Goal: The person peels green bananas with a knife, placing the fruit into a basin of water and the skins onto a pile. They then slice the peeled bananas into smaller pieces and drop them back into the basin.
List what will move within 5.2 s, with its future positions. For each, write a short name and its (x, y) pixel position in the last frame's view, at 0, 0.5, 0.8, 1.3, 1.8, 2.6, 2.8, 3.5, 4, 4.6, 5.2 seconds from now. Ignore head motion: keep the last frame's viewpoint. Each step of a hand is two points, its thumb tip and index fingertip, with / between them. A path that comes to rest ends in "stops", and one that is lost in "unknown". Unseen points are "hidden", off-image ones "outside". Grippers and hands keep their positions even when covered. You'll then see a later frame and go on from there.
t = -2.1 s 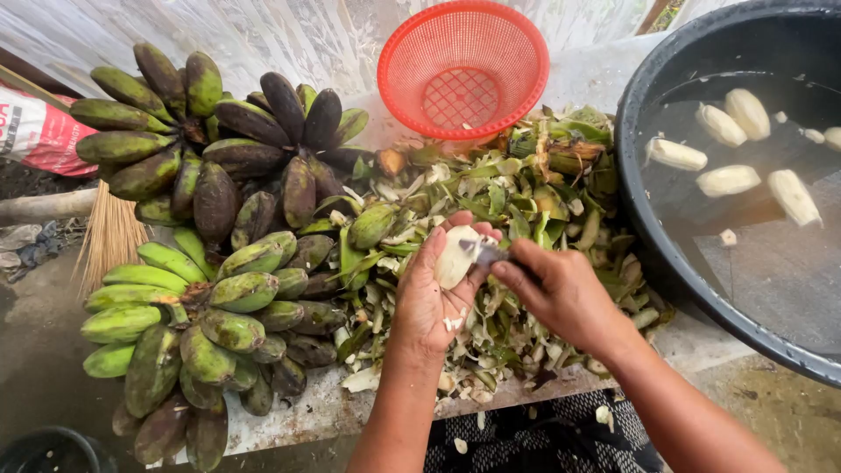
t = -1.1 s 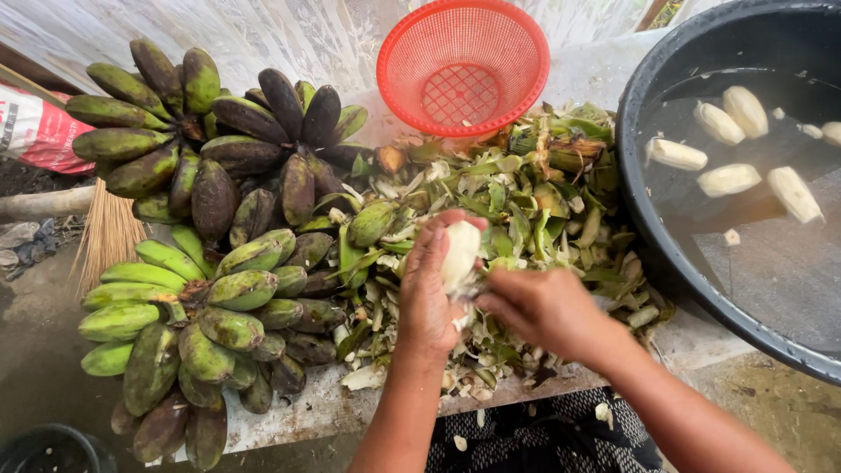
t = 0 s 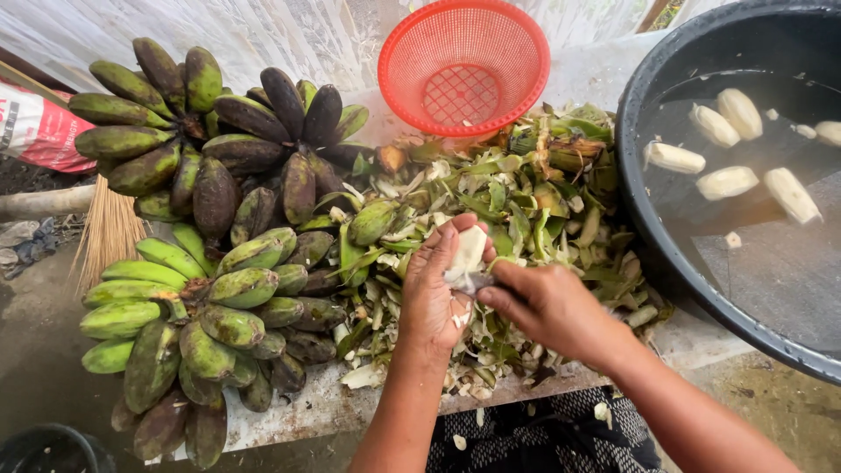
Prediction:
kitchen knife: (481, 280) (500, 256) (486, 289) (494, 256) (477, 287) (471, 287) (489, 263) (514, 236) (473, 290) (495, 258) (478, 286)
left hand: (447, 231)/(470, 220) (444, 237)/(463, 228) (446, 237)/(465, 226) (440, 235)/(460, 225) (436, 232)/(460, 223) (435, 234)/(463, 215) (434, 236)/(465, 219) (450, 245)/(476, 222) (423, 235)/(456, 209) (438, 240)/(459, 218) (424, 236)/(458, 210)
right hand: (483, 298)/(506, 295) (501, 272)/(528, 277) (488, 303)/(509, 302) (495, 269)/(514, 272) (476, 303)/(495, 296) (469, 301)/(486, 294) (486, 280)/(497, 278) (513, 249)/(518, 262) (472, 305)/(491, 296) (492, 272)/(501, 278) (475, 303)/(496, 298)

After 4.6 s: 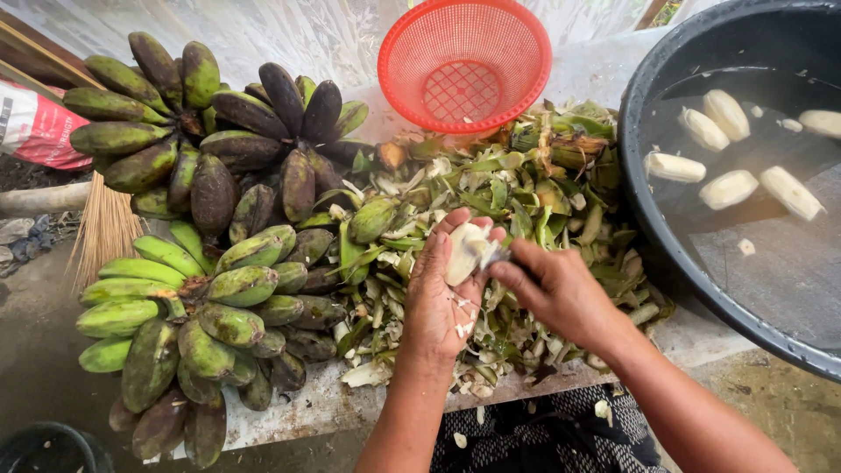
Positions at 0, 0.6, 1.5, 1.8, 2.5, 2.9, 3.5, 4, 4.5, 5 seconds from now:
kitchen knife: (498, 255) (481, 283) (495, 253) (507, 254) (534, 253) (567, 254) (711, 236) (522, 262) (511, 273) (548, 246)
peeled white banana: (463, 254) (460, 252) (465, 256) (439, 252) (497, 269) (525, 264) (733, 145) stops
short green banana: (372, 219) (372, 219) (372, 219) (372, 219) (372, 219) (372, 219) (398, 203) (484, 243) (505, 250) (472, 262)
left hand: (440, 237)/(462, 215) (427, 232)/(461, 207) (449, 246)/(467, 211) (433, 250)/(434, 203) (536, 291)/(465, 204) (549, 302)/(522, 218) (397, 213)/(388, 184) (507, 271)/(495, 216) (505, 283)/(494, 234) (494, 278)/(477, 244)
right hand: (495, 270)/(504, 276) (478, 300)/(498, 296) (491, 269)/(504, 269) (511, 265)/(516, 281) (509, 272)/(509, 247) (541, 267)/(539, 250) (780, 200)/(739, 159) (546, 295)/(535, 268) (528, 296)/(514, 241) (560, 240)/(546, 232)

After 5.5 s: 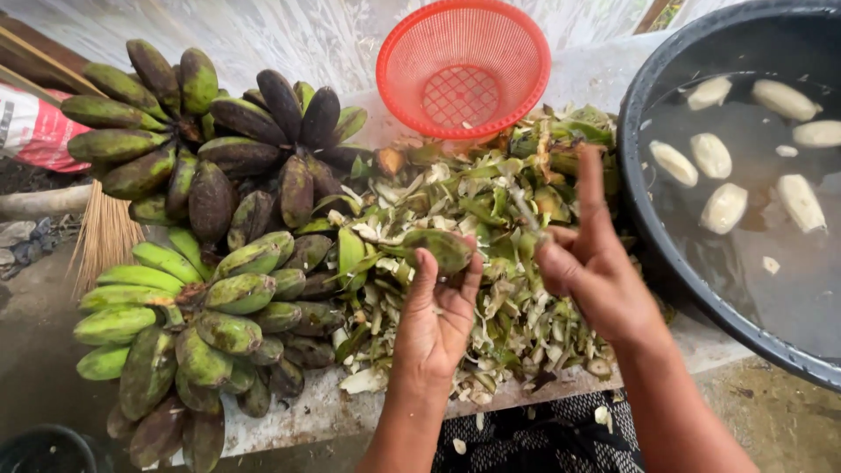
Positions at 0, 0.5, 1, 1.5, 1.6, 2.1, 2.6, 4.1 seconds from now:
kitchen knife: (536, 229) (478, 299) (513, 265) (554, 240) (540, 247) (484, 304) (481, 287) (550, 256)
short green banana: (438, 250) (458, 258) (470, 272) (451, 270) (454, 267) (455, 259) (456, 264) (420, 256)
left hand: (423, 256)/(439, 240) (431, 271)/(460, 263) (467, 283)/(476, 264) (417, 257)/(451, 228) (425, 257)/(453, 230) (432, 256)/(451, 229) (433, 266)/(439, 232) (394, 266)/(397, 216)
right hand: (546, 257)/(573, 170) (478, 326)/(488, 236) (517, 272)/(504, 234) (561, 245)/(538, 204) (550, 268)/(527, 230) (490, 332)/(486, 256) (491, 316)/(488, 262) (553, 224)/(532, 186)

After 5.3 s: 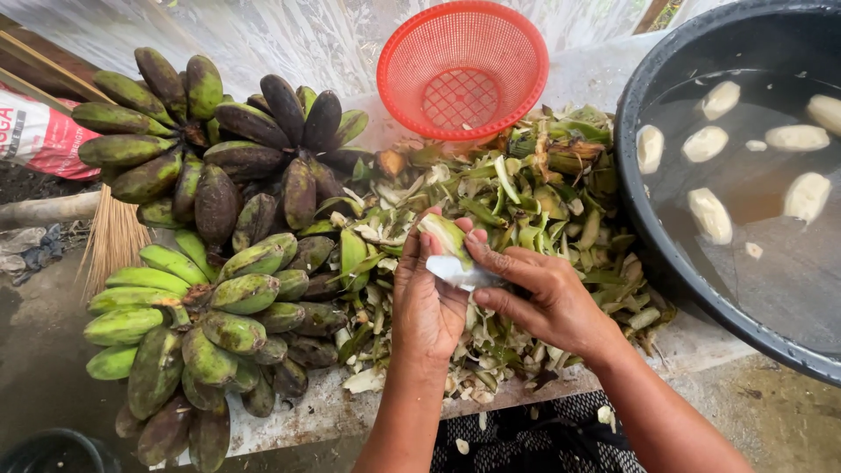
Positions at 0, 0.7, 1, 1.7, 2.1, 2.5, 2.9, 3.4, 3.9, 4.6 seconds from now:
kitchen knife: (468, 275) (507, 245) (480, 274) (531, 283) (495, 254) (480, 284) (486, 278) (516, 300) stops
short green banana: (445, 242) (455, 247) (460, 243) (474, 259) (450, 239) (451, 243) (452, 245) (458, 257) (452, 267) (467, 253)
left hand: (420, 238)/(437, 210) (440, 258)/(440, 213) (448, 259)/(443, 212) (485, 276)/(472, 237) (425, 247)/(431, 209) (427, 246)/(443, 217) (432, 256)/(440, 217) (451, 274)/(448, 226) (426, 269)/(449, 227) (454, 265)/(452, 223)
right hand: (479, 302)/(469, 245) (514, 267)/(506, 211) (488, 298)/(478, 235) (528, 250)/(506, 235) (504, 283)/(492, 221) (486, 309)/(478, 237) (495, 301)/(484, 248) (514, 285)/(489, 254) (529, 289)/(507, 274) (507, 283)/(478, 230)

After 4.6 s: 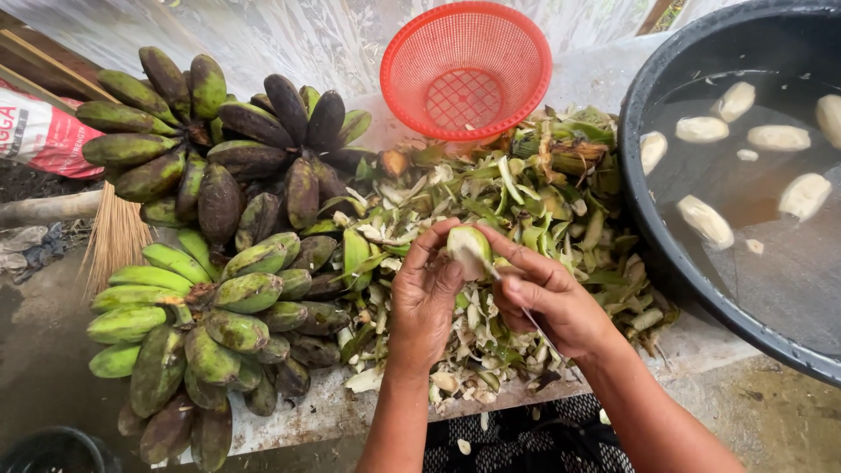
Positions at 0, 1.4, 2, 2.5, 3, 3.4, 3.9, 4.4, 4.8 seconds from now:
kitchen knife: (519, 302) (558, 245) (475, 290) (481, 280) (483, 271) (481, 276) (536, 262) (480, 279) (492, 279)
short green banana: (469, 252) (436, 255) (446, 245) (451, 245) (454, 250) (451, 251) (473, 262) (452, 242) (454, 250)
left hand: (456, 265)/(454, 223) (416, 257)/(430, 221) (426, 247)/(432, 231) (430, 252)/(433, 226) (439, 257)/(440, 217) (452, 269)/(446, 225) (472, 278)/(461, 240) (440, 258)/(433, 219) (448, 269)/(437, 231)
right hand: (509, 283)/(479, 229) (547, 225)/(531, 190) (478, 319)/(471, 234) (489, 306)/(479, 252) (504, 295)/(480, 262) (497, 299)/(481, 251) (538, 226)/(510, 204) (486, 303)/(480, 239) (494, 291)/(481, 242)

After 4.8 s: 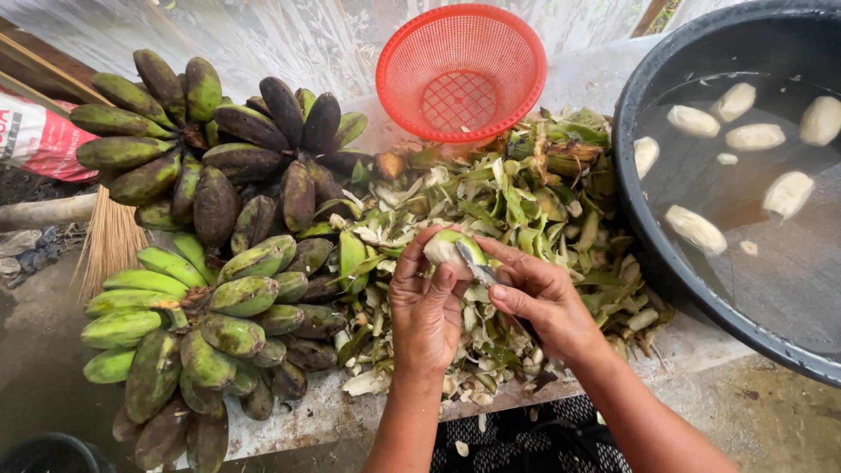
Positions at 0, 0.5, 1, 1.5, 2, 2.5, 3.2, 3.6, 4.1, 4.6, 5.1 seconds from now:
kitchen knife: (491, 281) (530, 269) (469, 288) (510, 268) (477, 274) (514, 293) (518, 292) (539, 237) (469, 276) (476, 277) (484, 265)
short green banana: (453, 252) (444, 247) (448, 249) (468, 257) (462, 258) (469, 263) (461, 258) (415, 234) (438, 241) (444, 247) (445, 247)
left hand: (447, 271)/(436, 233) (431, 257)/(434, 215) (429, 253)/(434, 223) (452, 266)/(453, 233) (466, 279)/(454, 242) (486, 284)/(465, 239) (438, 269)/(453, 229) (392, 245)/(404, 222) (422, 246)/(421, 217) (430, 258)/(434, 222) (433, 262)/(434, 217)
right hand: (493, 293)/(480, 244) (521, 258)/(501, 206) (481, 314)/(475, 241) (511, 274)/(498, 240) (498, 298)/(483, 232) (515, 278)/(492, 257) (529, 273)/(498, 254) (528, 230)/(549, 154) (474, 301)/(463, 239) (485, 300)/(474, 249) (496, 289)/(482, 244)

